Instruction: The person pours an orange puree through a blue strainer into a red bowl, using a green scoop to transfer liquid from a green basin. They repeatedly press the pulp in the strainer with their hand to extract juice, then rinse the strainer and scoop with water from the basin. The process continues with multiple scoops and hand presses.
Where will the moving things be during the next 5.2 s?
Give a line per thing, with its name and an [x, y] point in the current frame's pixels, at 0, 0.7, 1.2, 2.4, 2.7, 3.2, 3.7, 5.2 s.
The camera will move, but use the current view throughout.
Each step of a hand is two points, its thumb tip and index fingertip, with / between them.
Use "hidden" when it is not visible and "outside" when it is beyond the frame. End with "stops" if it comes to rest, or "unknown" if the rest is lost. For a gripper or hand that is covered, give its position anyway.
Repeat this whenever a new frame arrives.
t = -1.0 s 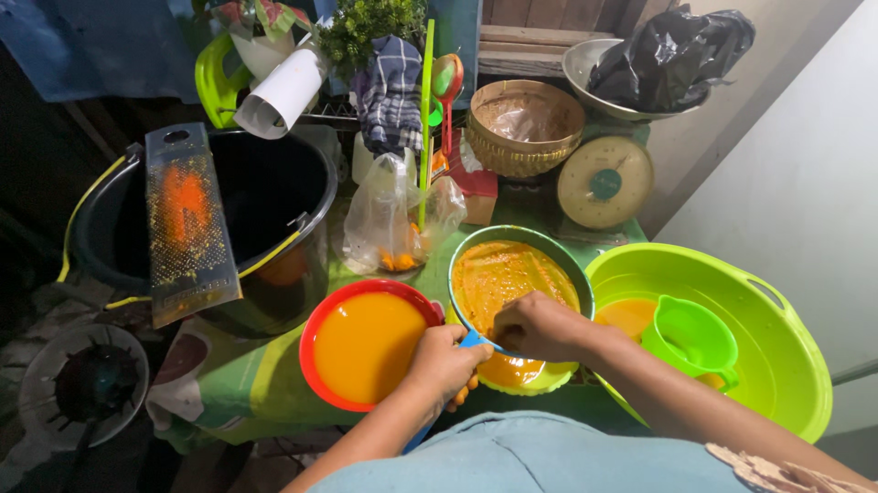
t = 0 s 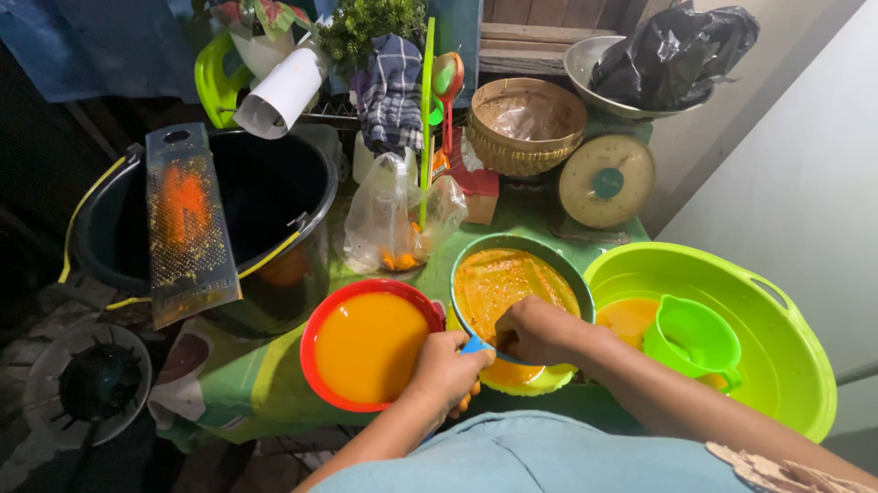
right hand: [506, 351]/[502, 344] [512, 344]/[509, 326] [520, 298]/[514, 290] [531, 252]/[537, 280] [527, 257]/[531, 278] [505, 287]/[494, 281] [472, 233]/[460, 228] [533, 302]/[524, 290]

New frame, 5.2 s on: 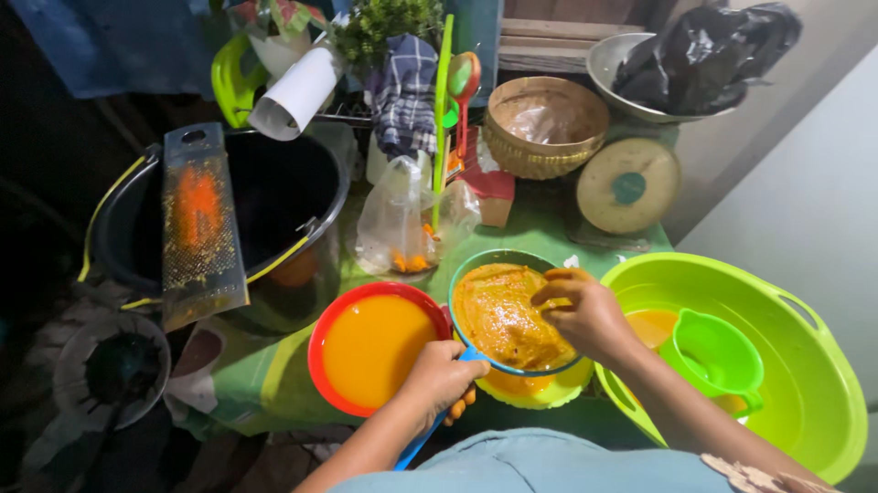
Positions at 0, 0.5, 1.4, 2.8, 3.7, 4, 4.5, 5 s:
blue strainer with handle: [514, 314] [516, 316] [527, 325] [538, 326] [543, 319] [546, 320] [542, 318] [539, 319]
green plastic scoop cup: [713, 356] [697, 358] [702, 332] [644, 290] [635, 274] [634, 273] [693, 318] [711, 333]
left hand: [486, 364]/[479, 375] [493, 373]/[486, 385] [512, 388]/[505, 400] [526, 385]/[521, 394] [533, 375]/[529, 386] [532, 377]/[527, 386] [528, 377]/[520, 386] [524, 378]/[517, 388]
right hand: [542, 313]/[533, 300] [714, 373]/[744, 382] [687, 358]/[690, 324] [636, 298]/[641, 251] [616, 312]/[589, 280] [617, 289]/[622, 243] [699, 319]/[699, 291] [687, 362]/[688, 329]

